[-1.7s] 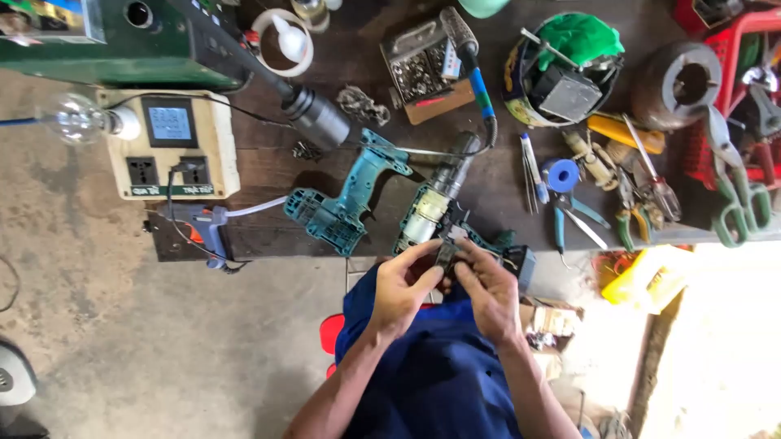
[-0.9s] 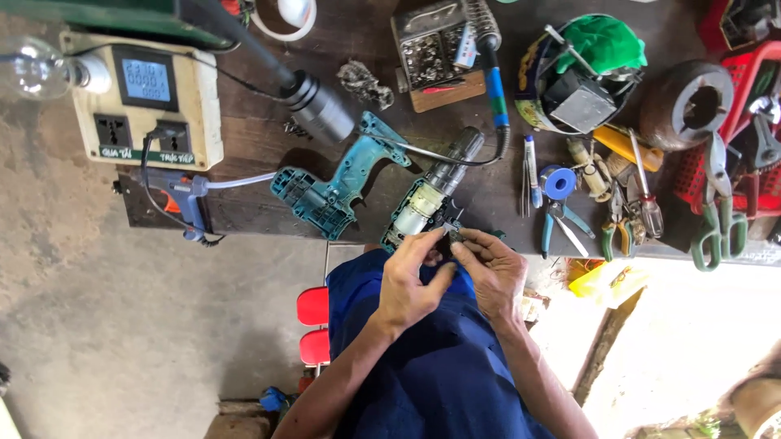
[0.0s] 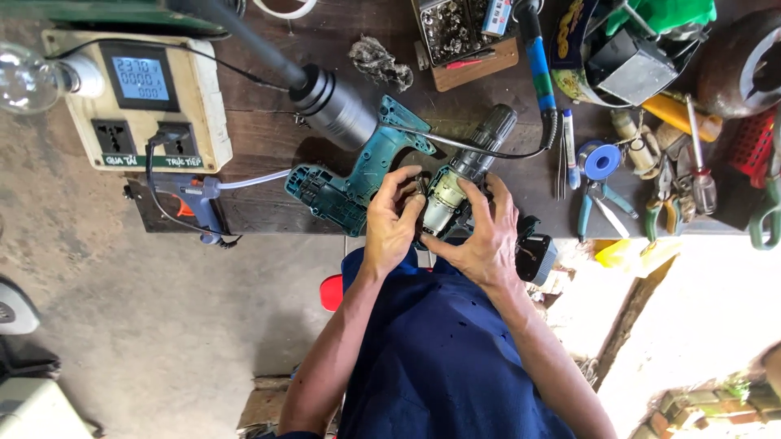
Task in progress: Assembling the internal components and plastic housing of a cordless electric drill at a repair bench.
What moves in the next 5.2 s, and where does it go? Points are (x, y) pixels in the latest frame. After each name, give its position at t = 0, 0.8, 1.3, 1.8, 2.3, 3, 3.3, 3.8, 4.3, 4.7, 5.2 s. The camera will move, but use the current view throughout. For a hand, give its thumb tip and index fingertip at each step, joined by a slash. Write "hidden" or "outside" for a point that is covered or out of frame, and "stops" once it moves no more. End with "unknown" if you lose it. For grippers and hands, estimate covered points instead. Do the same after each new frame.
open teal drill half with motor, chuck and wiring: (454, 195) (465, 202) (468, 203) (468, 203) (468, 203) (465, 198) stops
small black speed selector switch: (415, 193) (429, 207) (428, 213) (425, 211) (431, 216) (434, 209) (437, 211) (437, 210) (434, 212) (425, 217) (424, 247)
left hand: (418, 197)/(418, 165) (435, 218)/(424, 191) (436, 223)/(426, 194) (431, 225)/(418, 199) (436, 225)/(421, 201) (436, 220)/(423, 195) (438, 223)/(427, 196) (440, 221)/(430, 196) (441, 227)/(424, 198) (428, 228)/(419, 202) (431, 258)/(432, 236)
right hand: (425, 235)/(463, 181) (475, 213)/(482, 181) (493, 210)/(502, 190) (635, 157)/(634, 149) (473, 247)/(485, 213) (458, 249)/(473, 190) (461, 250)/(447, 194) (461, 247)/(448, 196) (463, 250)/(444, 193) (464, 252)/(442, 190) (465, 193)/(496, 130)

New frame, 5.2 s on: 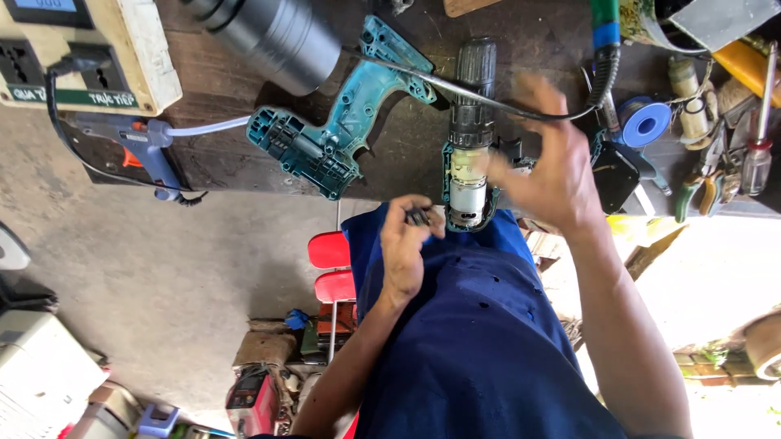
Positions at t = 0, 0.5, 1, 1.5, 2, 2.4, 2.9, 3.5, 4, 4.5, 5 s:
open teal drill half with motor, chuck and wiring: (472, 162) (470, 160) (493, 147) (498, 145) (498, 143) (500, 141) (500, 143) (490, 164) (487, 177) stops
small black speed selector switch: (417, 217) (441, 232) hidden hidden hidden hidden (417, 195) (430, 174) (442, 172) stops
left hand: (425, 230)/(428, 204) (490, 237)/(432, 197) (476, 210)/(439, 171) (478, 212)/(440, 170) (484, 206)/(443, 168) (487, 203)/(444, 166) (422, 207)/(411, 166) (431, 188)/(427, 149) (443, 188)/(434, 146) (449, 187)/(446, 146) (449, 189)/(443, 153)
right hand: (471, 159)/(519, 76) (448, 104)/(498, 100) (475, 81)/(503, 61) (492, 83)/(517, 54) (495, 89)/(520, 55) (497, 97)/(523, 59) (503, 100)/(524, 65) (476, 130)/(488, 91) (476, 143)/(487, 101) stops

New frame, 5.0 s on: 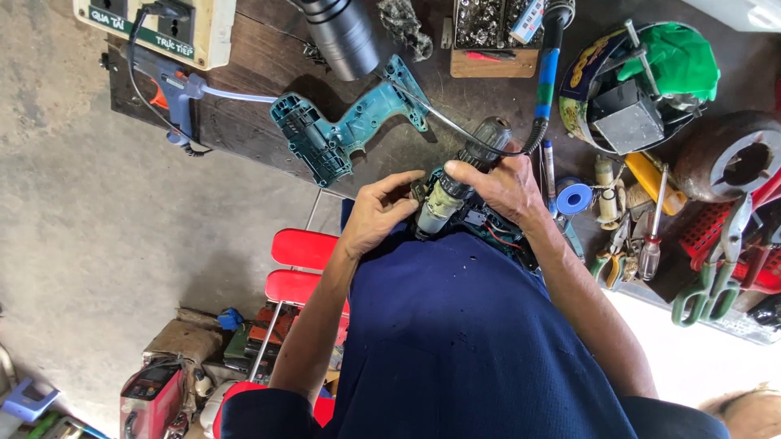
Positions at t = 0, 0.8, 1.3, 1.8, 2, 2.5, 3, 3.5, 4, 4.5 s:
right hand: (446, 169)/(464, 147) (450, 182)/(468, 162) (445, 181)/(466, 159) (438, 177)/(463, 150) (434, 178)/(461, 152) (433, 176)/(457, 145) (427, 172)/(454, 141) (416, 175)/(457, 146) (414, 172)/(454, 146) (413, 168)/(455, 145)

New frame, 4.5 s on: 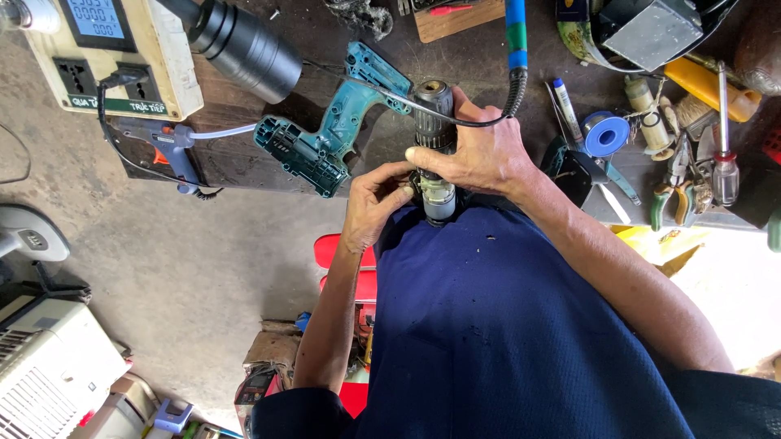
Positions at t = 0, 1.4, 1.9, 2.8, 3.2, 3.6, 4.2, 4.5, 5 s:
open teal drill half with motor, chuck and wiring: (439, 185) (437, 181) (437, 182) (442, 171) (441, 170) (450, 164) (467, 147) (456, 154) (488, 162)
small black speed selector switch: (414, 180) (412, 176) (412, 176) (416, 181) (419, 181) hidden hidden hidden (452, 168)
left hand: (416, 187)/(418, 166) (415, 184)/(417, 164) (413, 184)/(414, 164) (421, 190)/(415, 167) (428, 190)/(416, 164) (457, 211)/(420, 172) (445, 203)/(422, 165) (455, 202)/(429, 165) (461, 220)/(442, 173)
right hand: (402, 157)/(444, 117) (402, 148)/(441, 111) (394, 151)/(438, 103) (419, 136)/(428, 111) (422, 133)/(435, 100) (428, 124)/(449, 91) (486, 113)/(511, 101) (454, 148)/(480, 108) (513, 166)/(533, 113)

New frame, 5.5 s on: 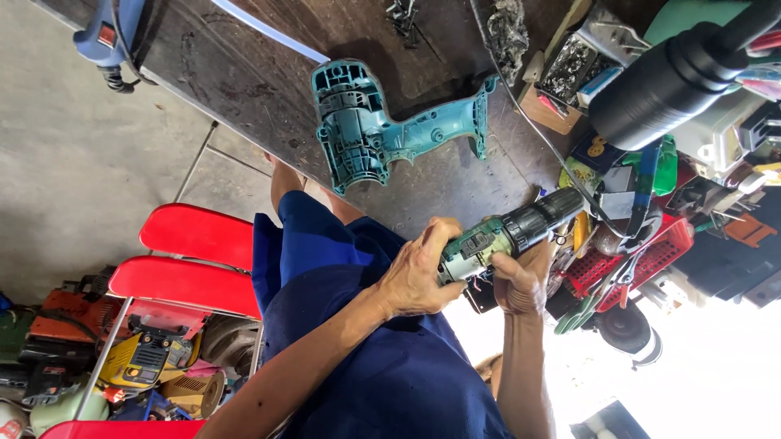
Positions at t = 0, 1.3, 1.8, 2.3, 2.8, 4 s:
open teal drill half with motor, chuck and wiring: (488, 244) (472, 224) (471, 212) (482, 216) (475, 218) (478, 212)
left hand: (461, 286)/(460, 238) (455, 257)/(450, 215) (450, 253)/(442, 202) (457, 212)/(454, 198) (450, 210)/(451, 197) (444, 233)/(438, 188)
right hand: (484, 253)/(521, 208) (466, 211)/(509, 188) (459, 206)/(510, 185) (452, 250)/(521, 197) (444, 249)/(492, 203) (527, 200)/(556, 166)

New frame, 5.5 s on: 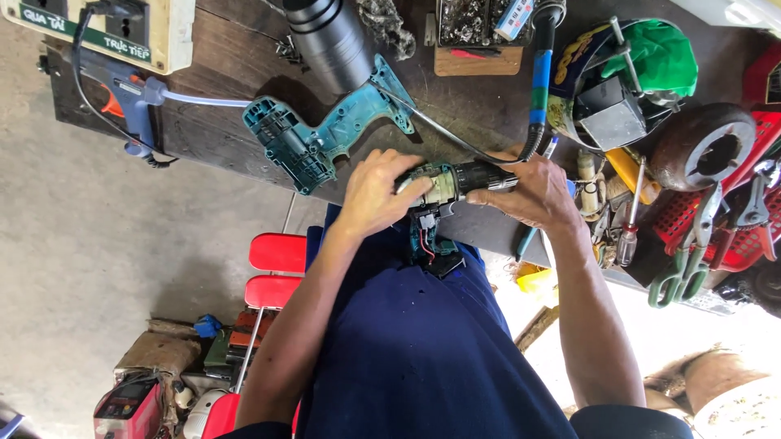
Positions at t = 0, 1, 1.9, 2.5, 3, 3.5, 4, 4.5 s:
open teal drill half with motor, chuck and wiring: (437, 188) (436, 191) (427, 159) (427, 156) (425, 158) stops
left hand: (427, 182)/(419, 161) (413, 205)/(409, 167) (402, 174)/(387, 138) (403, 181)/(385, 146) (435, 235)/(451, 223) (442, 230)/(450, 229) (444, 231)/(451, 235) (437, 229)/(449, 232)
right hand: (474, 198)/(490, 160) (474, 208)/(472, 162) unknown

